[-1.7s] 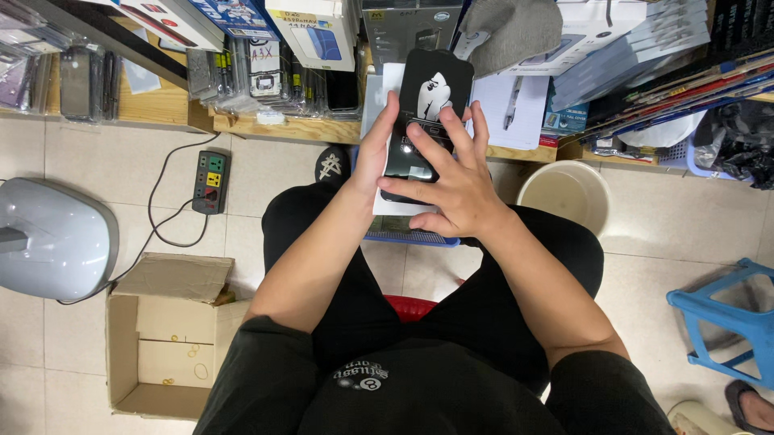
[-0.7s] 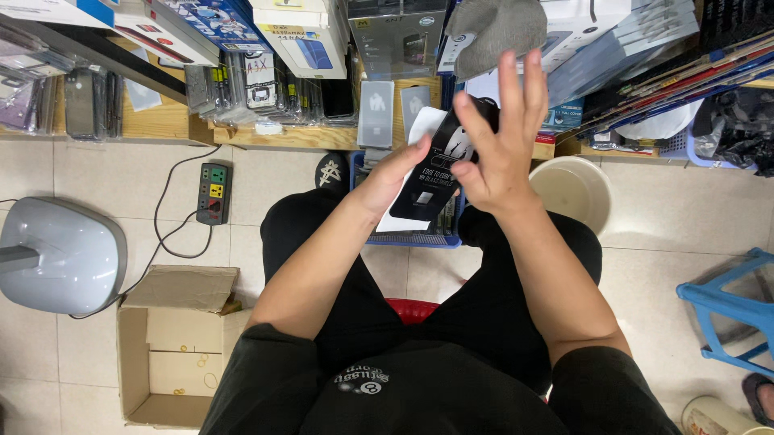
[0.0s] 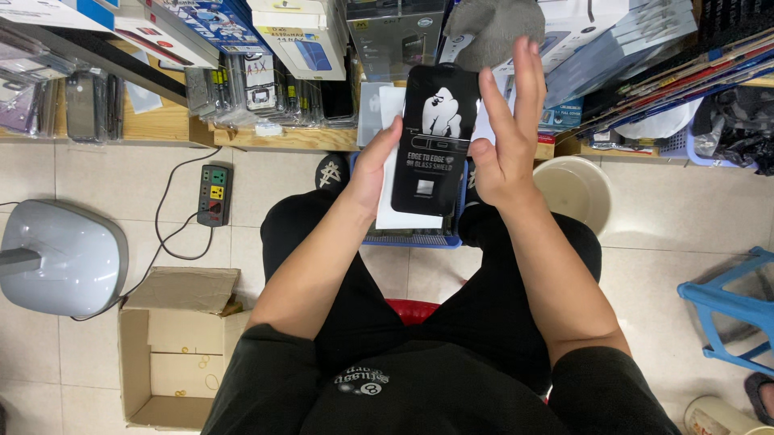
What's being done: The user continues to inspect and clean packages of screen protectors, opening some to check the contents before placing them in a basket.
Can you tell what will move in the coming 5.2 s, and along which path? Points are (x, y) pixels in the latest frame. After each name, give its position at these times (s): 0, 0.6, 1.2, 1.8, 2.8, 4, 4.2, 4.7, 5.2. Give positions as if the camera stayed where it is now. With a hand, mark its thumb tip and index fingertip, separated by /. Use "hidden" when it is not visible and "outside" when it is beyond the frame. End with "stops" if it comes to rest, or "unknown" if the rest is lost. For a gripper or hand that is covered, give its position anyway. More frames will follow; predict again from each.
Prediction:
black screen protector with gorilla print: (434, 140) (416, 120) (363, 98) (355, 92) (361, 97) (431, 115) (448, 140) (454, 143) (463, 140)
white paper sleeve: (392, 163) (382, 147) (345, 146) (360, 144) (366, 153) (412, 146) (427, 153) (432, 153) (438, 152)
left hand: (400, 127)/(431, 119) (388, 107)/(413, 104) (326, 85)/(397, 66) (305, 80)/(368, 58) (313, 82)/(385, 70) (445, 178)/(436, 98) (460, 203)/(451, 101) stops
right hand: (481, 149)/(485, 81) (457, 167)/(450, 103) (431, 194)/(406, 140) (424, 199)/(404, 144) (438, 203)/(411, 149) (471, 187)/(430, 142) (494, 166)/(454, 118) (523, 128)/(468, 110) (472, 154)/(456, 86)

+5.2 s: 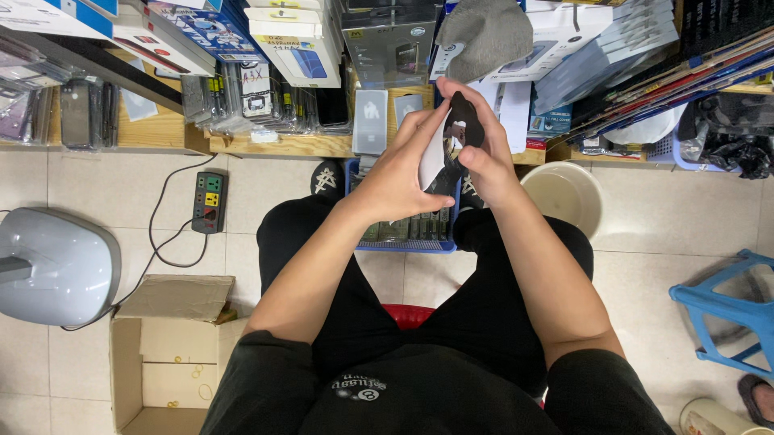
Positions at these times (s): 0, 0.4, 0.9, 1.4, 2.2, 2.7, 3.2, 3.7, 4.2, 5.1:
black screen protector with gorilla print: (456, 145) (492, 143) (482, 154) (469, 149) (471, 150) (473, 147) (460, 143) (473, 143) (480, 156) (471, 149)
white paper sleeve: (432, 157) (419, 138) (402, 142) (412, 134) (413, 133) (409, 128) (391, 124) (390, 120) (395, 120) (406, 125)
left hand: (455, 209)/(448, 106) (432, 154)/(418, 92) (415, 138)/(420, 113) (432, 142)/(431, 115) (434, 148)/(434, 120) (436, 150)/(425, 102) (424, 137)/(397, 92) (418, 133)/(394, 87) (420, 133)/(400, 91) (429, 142)/(415, 94)
right hand: (465, 157)/(449, 92) (559, 113)/(471, 87) (547, 122)/(459, 98) (528, 99)/(456, 84) (534, 122)/(455, 90) (534, 125)/(459, 89) (475, 119)/(466, 85) (544, 101)/(467, 78) (543, 103)/(465, 91) (536, 100)/(458, 87)

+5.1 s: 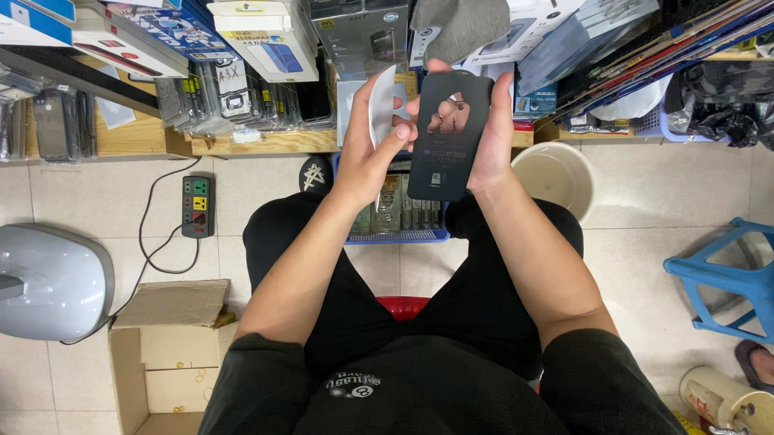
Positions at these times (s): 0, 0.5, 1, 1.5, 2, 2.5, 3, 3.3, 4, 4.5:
black screen protector with gorilla print: (450, 135) (445, 134) (446, 133) (444, 132) (456, 113) (501, 80) (470, 88) (474, 89) (391, 91) hidden
white paper sleeve: (381, 115) (380, 115) (380, 113) (379, 115) (390, 109) (394, 115) (401, 116) (405, 118) (385, 143) (385, 85)
left hand: (405, 132)/(388, 82) (406, 127)/(388, 82) (406, 128)/(388, 83) (403, 125)/(387, 84) (388, 122)/(399, 88) (390, 121)/(390, 111) (399, 128)/(405, 116) (404, 127)/(411, 120) (397, 115)/(396, 124) (343, 91)/(328, 80)
right hand: (512, 81)/(432, 72) (505, 79)/(430, 70) (503, 83)/(430, 71) (500, 76)/(428, 72) (516, 61)/(468, 47) (598, 55)/(539, 35) (531, 76)/(531, 45) (521, 76)/(537, 48) (404, 134)/(405, 99) (425, 108)/(427, 94)

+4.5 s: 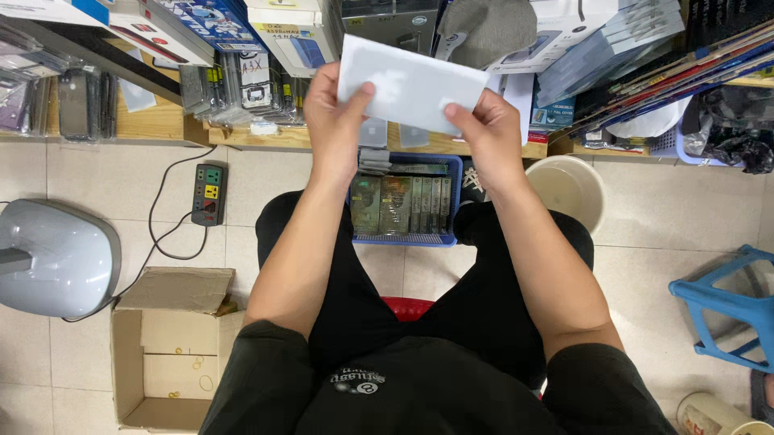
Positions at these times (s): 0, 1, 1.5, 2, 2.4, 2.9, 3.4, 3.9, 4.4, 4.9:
white paper sleeve: (411, 87) (434, 91) (421, 88) (430, 95) (433, 101) (427, 94) (412, 104) (411, 121) (378, 117) (367, 112)
left hand: (371, 90)/(357, 79) (396, 97)/(394, 85) (384, 92)/(379, 74) (416, 108)/(376, 79) (425, 113)/(378, 98) (393, 97)/(389, 80) (370, 105)/(366, 94) (343, 102)/(353, 85) (465, 212)/(463, 207) (463, 218)/(453, 197)
right hand: (449, 113)/(452, 99) (463, 101)/(478, 86) (458, 106)/(508, 58) (461, 101)/(471, 97) (437, 113)/(478, 115) (464, 104)/(469, 85) (502, 106)/(454, 112) (427, 140)/(424, 121) (389, 130)/(384, 116) (376, 127)/(376, 115)

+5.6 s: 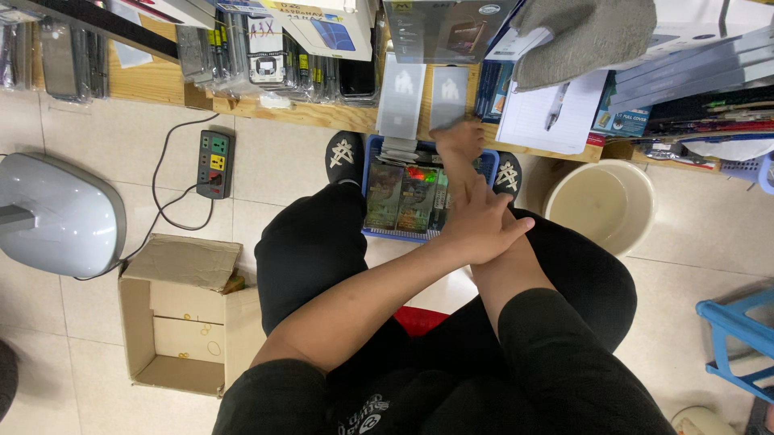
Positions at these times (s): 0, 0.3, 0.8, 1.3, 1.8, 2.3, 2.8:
white paper sleeve: (449, 97) (444, 105) (431, 115) (422, 124) (442, 157) (483, 203) (492, 234)
black screen protector with gorilla print: hidden hidden hidden hidden (464, 119) (540, 175) (587, 187)
left hand: (535, 225)/(510, 203) (533, 210)/(519, 202) (559, 260)/(537, 246) (359, 152)/(477, 122) (406, 174)/(501, 190) (491, 202)/(539, 230) (518, 246)/(559, 255)
right hand: (462, 140)/(493, 141) (431, 118)/(445, 121) (438, 162)/(444, 166) (428, 210)/(417, 200) (477, 212)/(464, 202) (549, 162)/(547, 172) (682, 140)/(597, 128)

